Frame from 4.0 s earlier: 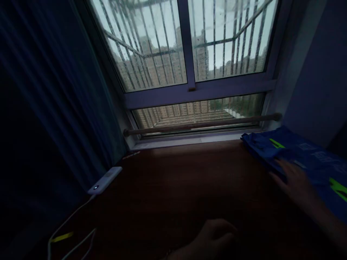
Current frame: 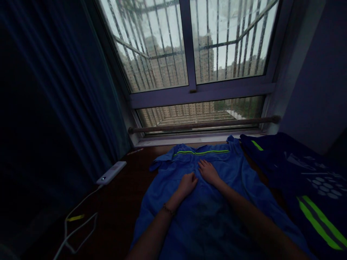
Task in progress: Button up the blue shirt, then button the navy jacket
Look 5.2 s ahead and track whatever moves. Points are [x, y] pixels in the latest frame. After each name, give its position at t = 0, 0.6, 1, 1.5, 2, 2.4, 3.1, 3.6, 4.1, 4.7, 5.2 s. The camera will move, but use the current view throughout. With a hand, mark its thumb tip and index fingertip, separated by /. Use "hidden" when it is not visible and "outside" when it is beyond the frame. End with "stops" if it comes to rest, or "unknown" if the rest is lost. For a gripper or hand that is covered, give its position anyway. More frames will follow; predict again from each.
left hand: [198, 180]/[196, 182] [200, 161]/[199, 160] [199, 161]/[199, 160] [199, 160]/[199, 159] [200, 162]/[199, 160] [200, 162]/[200, 160] [197, 160]/[199, 159] [200, 162]/[199, 159] [199, 161]/[198, 159] [204, 178]/[201, 175] [202, 170]/[202, 167]
right hand: [200, 169]/[198, 163] [203, 163]/[202, 164] [201, 158]/[199, 157] [200, 158]/[199, 158] [200, 158]/[199, 158] [201, 160]/[200, 158] [201, 158]/[200, 158] [202, 159]/[201, 159] [204, 157]/[202, 157] [209, 152]/[208, 152] [203, 164]/[202, 164]

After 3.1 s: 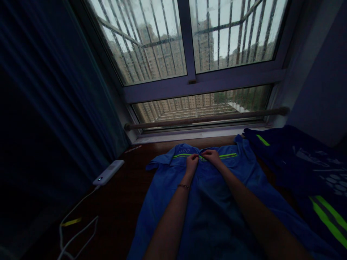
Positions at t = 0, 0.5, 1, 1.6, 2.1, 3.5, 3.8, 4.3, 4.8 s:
left hand: [198, 158]/[200, 156] [201, 159]/[200, 156] [200, 158]/[199, 156] [206, 176]/[203, 173] [204, 167]/[203, 165] [200, 164]/[203, 165] [203, 169]/[203, 165] [202, 167]/[201, 164] [214, 191]/[206, 180]
right hand: [203, 155]/[202, 155] [203, 155]/[202, 155] [205, 153]/[204, 153] [210, 148]/[209, 148] [205, 161]/[204, 161] [206, 164]/[205, 165] [203, 165]/[204, 165] [207, 162]/[206, 162] [208, 159]/[208, 159]

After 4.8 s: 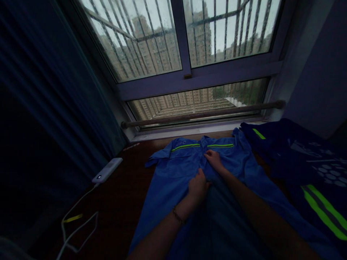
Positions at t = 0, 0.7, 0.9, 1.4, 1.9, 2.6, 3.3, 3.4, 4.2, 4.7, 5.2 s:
light blue short-sleeved shirt: [207, 195] [206, 190] [205, 190] [205, 190] [205, 190] [205, 190] [205, 190] [205, 190] [205, 189] [204, 184] [203, 183]
left hand: [210, 184]/[203, 174] [202, 170]/[200, 167] [202, 169]/[199, 168] [201, 168]/[200, 167] [203, 169]/[200, 170] [200, 169]/[201, 167] [202, 170]/[201, 169] [203, 170]/[201, 170] [195, 166]/[196, 166] [194, 159]/[194, 158] [200, 180]/[198, 181]
right hand: [205, 154]/[205, 154] [204, 166]/[203, 166] [203, 168]/[203, 168] [203, 168]/[201, 165] [203, 167]/[205, 163] [205, 167]/[205, 166] [203, 166]/[205, 164] [204, 166]/[205, 164] [211, 156]/[213, 154] [206, 170]/[203, 171] [202, 178]/[201, 176]

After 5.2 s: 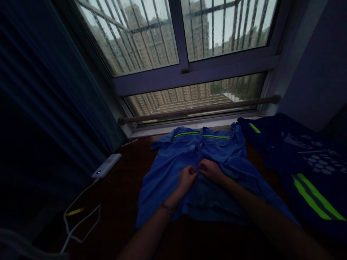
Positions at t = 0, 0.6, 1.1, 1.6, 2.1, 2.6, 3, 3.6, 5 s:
left hand: [198, 173]/[196, 173] [199, 173]/[195, 173] [197, 173]/[195, 173] [197, 172]/[196, 171] [199, 174]/[198, 169] [202, 179]/[199, 177] [195, 171]/[191, 169] [196, 173]/[194, 172] [198, 172]/[195, 172]
right hand: [200, 171]/[199, 169] [198, 170]/[201, 165] [200, 171]/[200, 169] [198, 170]/[199, 168] [201, 167]/[201, 164] [209, 153]/[213, 152] [197, 169]/[195, 170] [197, 170]/[197, 170] [199, 170]/[199, 170]

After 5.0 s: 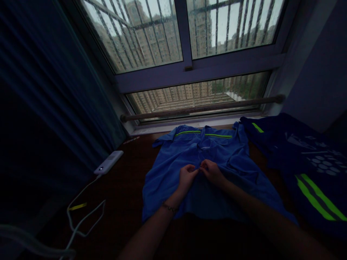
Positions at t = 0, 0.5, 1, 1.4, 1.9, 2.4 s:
light blue short-sleeved shirt: [203, 172] [202, 172] [201, 172] [201, 177] [193, 172] [92, 166]
left hand: [200, 170]/[197, 171] [196, 170]/[201, 167] [189, 166]/[179, 152] [199, 175]/[184, 152] [179, 153]/[173, 147] [122, 151]/[113, 146]
right hand: [201, 168]/[201, 168] [201, 170]/[200, 166] [220, 149]/[221, 147] [209, 163]/[208, 159] [200, 168]/[191, 162] [203, 169]/[197, 168]

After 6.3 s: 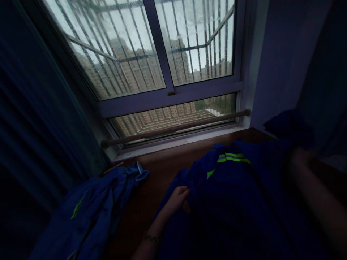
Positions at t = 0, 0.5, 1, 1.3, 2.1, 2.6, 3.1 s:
navy jacket with reflective stripes: [239, 202] [216, 203] [214, 203] [216, 203] [211, 196] stops
left hand: [193, 190]/[190, 196] [146, 172]/[145, 170] [168, 171]/[163, 162] [197, 160]/[195, 158] [198, 163]/[198, 162] stops

